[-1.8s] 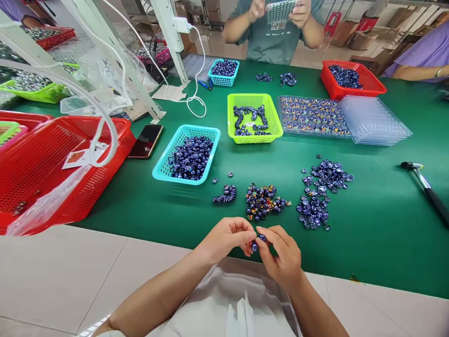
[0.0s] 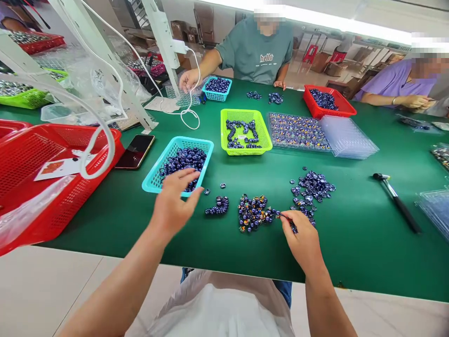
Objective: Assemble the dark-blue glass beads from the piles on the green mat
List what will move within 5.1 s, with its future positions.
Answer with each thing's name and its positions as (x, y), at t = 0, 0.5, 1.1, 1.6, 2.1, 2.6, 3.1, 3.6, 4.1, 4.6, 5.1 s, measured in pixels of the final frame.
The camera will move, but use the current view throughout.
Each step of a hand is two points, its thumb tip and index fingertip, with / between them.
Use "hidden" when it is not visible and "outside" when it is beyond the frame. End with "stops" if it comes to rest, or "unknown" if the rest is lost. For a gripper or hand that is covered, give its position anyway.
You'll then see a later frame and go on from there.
dark-blue bead with gold fitting: (278, 214) (256, 237) (248, 248) (253, 248) (252, 245) (254, 245) (255, 241) (252, 244) (248, 238) (245, 243) (250, 241)
small dark-blue bead piece: hidden hidden hidden (204, 213) (217, 218) (251, 236) hidden hidden hidden hidden hidden
left hand: (202, 188)/(201, 173) (256, 245)/(255, 237) (251, 253)/(252, 249) (210, 217)/(212, 207) (221, 225)/(221, 215) (255, 244)/(253, 231) (256, 247)/(254, 236) (254, 248)/(253, 237) (251, 241)/(252, 235) (249, 237)/(249, 234) (254, 238)/(256, 234)
right hand: (283, 219)/(279, 217) (263, 239)/(261, 231) (256, 253)/(247, 249) (260, 249)/(257, 253) (257, 246)/(255, 251) (259, 250)/(256, 250) (258, 241)/(257, 247) (254, 239)/(256, 243) (250, 236)/(252, 238) (258, 248)/(255, 245) (256, 245)/(252, 243)

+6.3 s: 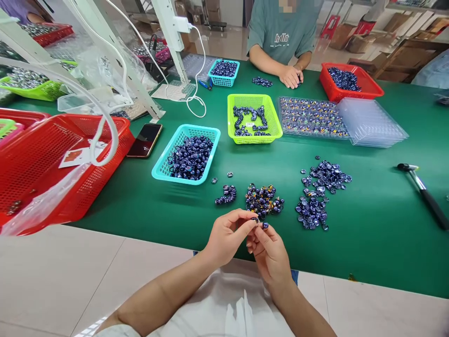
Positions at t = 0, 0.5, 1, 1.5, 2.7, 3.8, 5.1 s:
dark-blue bead with gold fitting: (262, 225) (252, 237) (258, 237) (257, 234) (260, 230) (253, 220) (259, 229)
dark-blue bead cap: hidden hidden hidden hidden (303, 222) (261, 226) (261, 222)
left hand: (256, 221)/(257, 221) (258, 225)/(259, 222) (256, 232)/(263, 227) (255, 230)/(261, 227) (259, 228)/(263, 224) (256, 217)/(255, 212) (256, 225)/(263, 219)
right hand: (257, 227)/(253, 229) (261, 244)/(256, 240) (267, 239)/(261, 234) (264, 233)/(261, 228) (299, 219)/(298, 218) (264, 231)/(261, 228) (264, 227)/(263, 223)

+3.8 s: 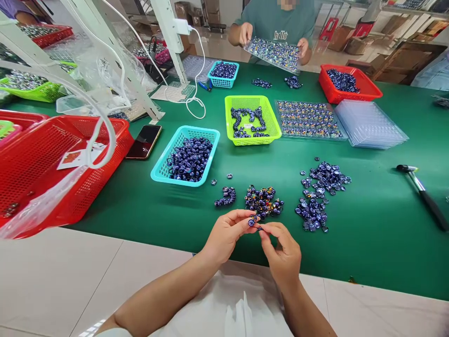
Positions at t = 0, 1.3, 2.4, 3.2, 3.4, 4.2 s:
dark-blue bead with gold fitting: (253, 222) (259, 232) (258, 236) (259, 237) (257, 239) (240, 232)
left hand: (255, 219)/(255, 214) (256, 228)/(263, 221) (258, 231)/(259, 229) (265, 248)/(267, 221) (266, 249)/(271, 232) (236, 233)/(239, 229)
right hand: (264, 234)/(260, 230) (263, 229)/(263, 225) (262, 234)/(257, 226) (260, 241)/(255, 232) (261, 245)/(255, 239) (251, 240)/(245, 220)

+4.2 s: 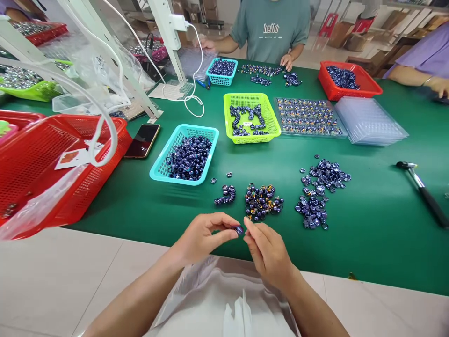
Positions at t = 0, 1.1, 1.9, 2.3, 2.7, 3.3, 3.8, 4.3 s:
dark-blue bead with gold fitting: hidden (273, 221) (261, 234) (257, 228) (254, 230) (257, 232) (255, 241) (260, 231)
small dark-blue bead piece: hidden hidden hidden hidden (216, 202) (212, 207) (252, 223) (257, 228)
left hand: (236, 231)/(239, 228) (263, 230)/(272, 216) (260, 233)/(261, 219) (257, 228)/(254, 214) (249, 232)/(250, 217) (220, 208)/(222, 200) (257, 233)/(255, 220) (260, 237)/(261, 226)
right hand: (251, 238)/(245, 218) (277, 225)/(276, 225) (260, 240)/(253, 223) (261, 234)/(259, 233) (259, 234)/(258, 235) (262, 233)/(260, 236) (261, 243)/(258, 245) (266, 232)/(265, 238)

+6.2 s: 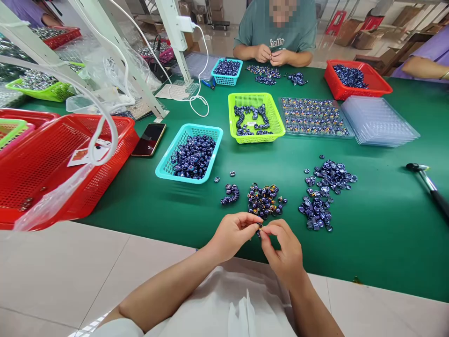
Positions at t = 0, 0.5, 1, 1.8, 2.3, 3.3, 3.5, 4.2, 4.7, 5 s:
right hand: (265, 235)/(262, 233) (265, 230)/(266, 235) (259, 234)/(251, 241) (265, 244)/(258, 240) (269, 238)/(263, 233) (266, 235)/(261, 232) (265, 233)/(261, 233) (303, 211)/(299, 207) (306, 214)/(304, 212) (308, 215)/(305, 208)

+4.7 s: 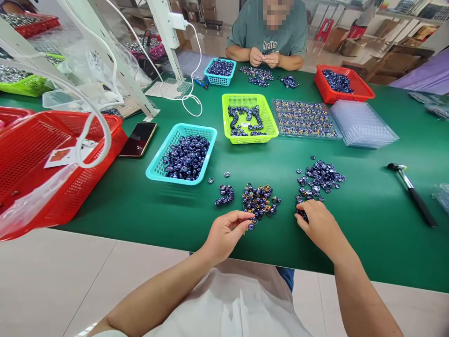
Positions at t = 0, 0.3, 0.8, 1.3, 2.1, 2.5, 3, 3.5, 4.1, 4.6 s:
dark-blue bead with gold fitting: (251, 226) (252, 225) (250, 220) (252, 225) (252, 230) (254, 229) (254, 232) (257, 239) (253, 237) (259, 241)
dark-blue bead cap: hidden hidden (296, 208) (259, 229) (255, 224) hidden hidden hidden hidden hidden
left hand: (252, 222)/(255, 219) (254, 221)/(256, 218) (253, 218)/(254, 214) (254, 221)/(255, 217) (253, 228)/(257, 220) (251, 227)/(258, 221) (252, 229)/(259, 223) (253, 235)/(260, 230) (255, 229)/(252, 224) (259, 250)/(261, 218)
right hand: (298, 213)/(296, 211) (301, 213)/(298, 207) (296, 208)/(296, 210) (264, 234)/(256, 227) (258, 231)/(258, 226) (258, 229)/(258, 224) (260, 235)/(258, 228) (257, 233)/(253, 225) (259, 235)/(254, 221) (261, 237)/(251, 230)

